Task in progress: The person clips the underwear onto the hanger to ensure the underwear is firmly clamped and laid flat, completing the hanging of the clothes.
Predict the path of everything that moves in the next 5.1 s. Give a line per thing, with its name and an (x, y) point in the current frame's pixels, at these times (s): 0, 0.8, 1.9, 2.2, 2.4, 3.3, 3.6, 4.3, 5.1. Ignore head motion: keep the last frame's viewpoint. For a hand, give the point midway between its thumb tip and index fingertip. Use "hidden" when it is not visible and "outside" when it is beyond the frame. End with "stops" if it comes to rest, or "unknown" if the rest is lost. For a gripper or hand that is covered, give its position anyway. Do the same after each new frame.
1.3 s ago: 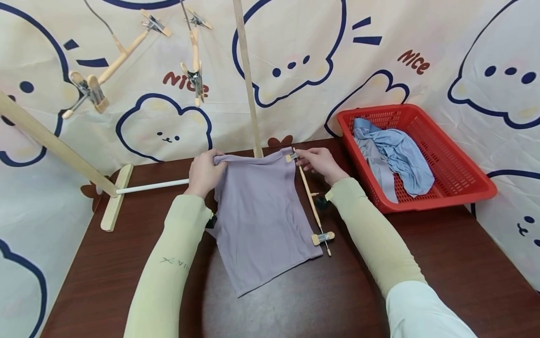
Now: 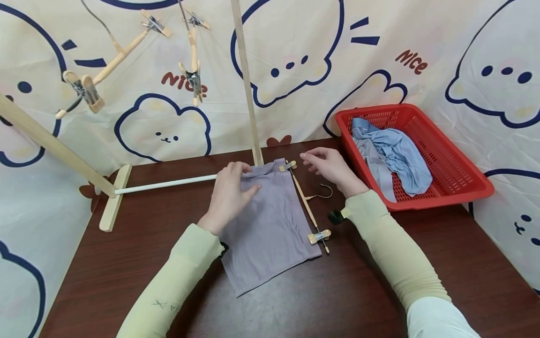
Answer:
lilac boxer briefs: (264, 223) (264, 223) (257, 218) (257, 218) (256, 219) (255, 217) stops
left hand: (249, 179) (287, 228) (309, 256) (308, 250) (311, 248) (300, 252) (298, 245) (296, 248) (302, 244)
right hand: (298, 155) (303, 181) (322, 236) (323, 230) (322, 231) (327, 235) (328, 230) (323, 226) (309, 218)

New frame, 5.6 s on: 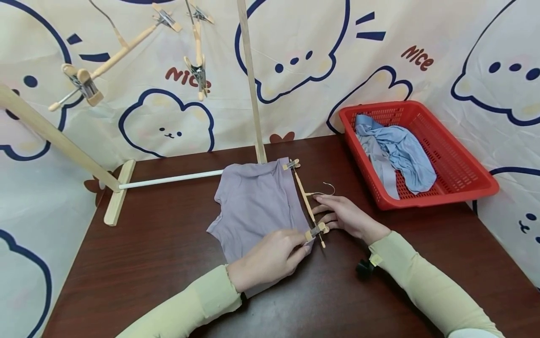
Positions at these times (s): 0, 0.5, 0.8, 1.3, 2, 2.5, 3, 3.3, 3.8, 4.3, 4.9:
lilac boxer briefs: (260, 214) (256, 216) (255, 205) (255, 205) (271, 238) (261, 238) (246, 240) (235, 237) (219, 237) (202, 240) (160, 249)
wooden clip hanger: (305, 195) (306, 198) (307, 199) (306, 200) (293, 189) (275, 182) (249, 182) (234, 185) (212, 182) (187, 184) (126, 193)
left hand: (303, 250) (305, 215) (306, 198) (303, 200) (290, 179) (274, 170) (251, 168) (237, 169) (211, 171) (184, 172) (123, 170)
right hand: (310, 199) (317, 204) (320, 206) (322, 204) (319, 200) (313, 184) (303, 172) (295, 159) (276, 127) (255, 95) (243, 87)

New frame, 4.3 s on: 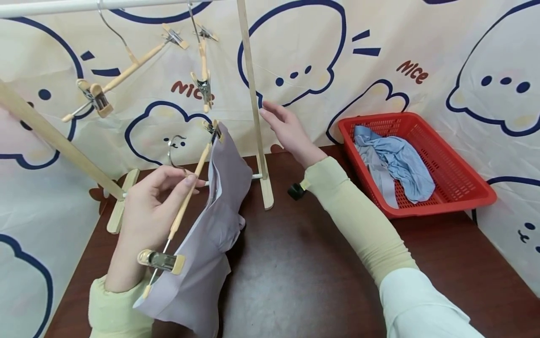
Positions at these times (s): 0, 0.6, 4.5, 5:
lilac boxer briefs: (204, 246) (163, 255) hidden (71, 161)
wooden clip hanger: (191, 191) (133, 199) hidden (27, 83)
left hand: (189, 179) (131, 176) unknown
right hand: (256, 107) (245, 98) stops

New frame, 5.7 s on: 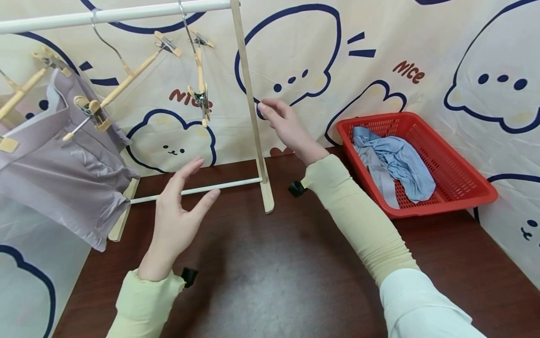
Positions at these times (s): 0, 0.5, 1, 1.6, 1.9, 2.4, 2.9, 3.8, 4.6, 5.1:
gray boxer briefs: (379, 174) (379, 174) (379, 174) (379, 174) (379, 174) (379, 174) (379, 174) (374, 170) (379, 171) (386, 164)
left hand: (205, 175) (228, 180) (254, 186) (305, 197) (332, 203) (367, 207) (388, 216) stops
right hand: (256, 102) (296, 95) (340, 97) (367, 112) (372, 123) (377, 138) (381, 151) (379, 174) (381, 154) (376, 136)

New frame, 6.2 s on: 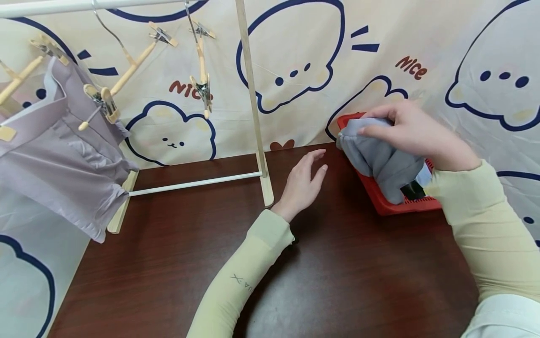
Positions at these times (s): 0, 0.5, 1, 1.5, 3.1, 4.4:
gray boxer briefs: (384, 158) (367, 171) (341, 185) (334, 176) (224, 231) (270, 244)
left hand: (320, 158) (309, 159) (296, 161) (261, 142) unknown
right hand: (352, 128) (337, 142) (334, 146) (334, 155) (278, 262) (304, 218)

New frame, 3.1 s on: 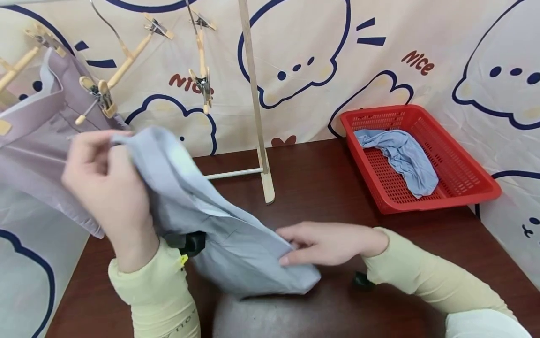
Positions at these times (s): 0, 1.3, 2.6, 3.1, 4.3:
gray boxer briefs: (224, 230) (271, 242) (279, 264) (273, 247) (274, 239)
right hand: (278, 261) (305, 216) (297, 190) (299, 174) (321, 262)

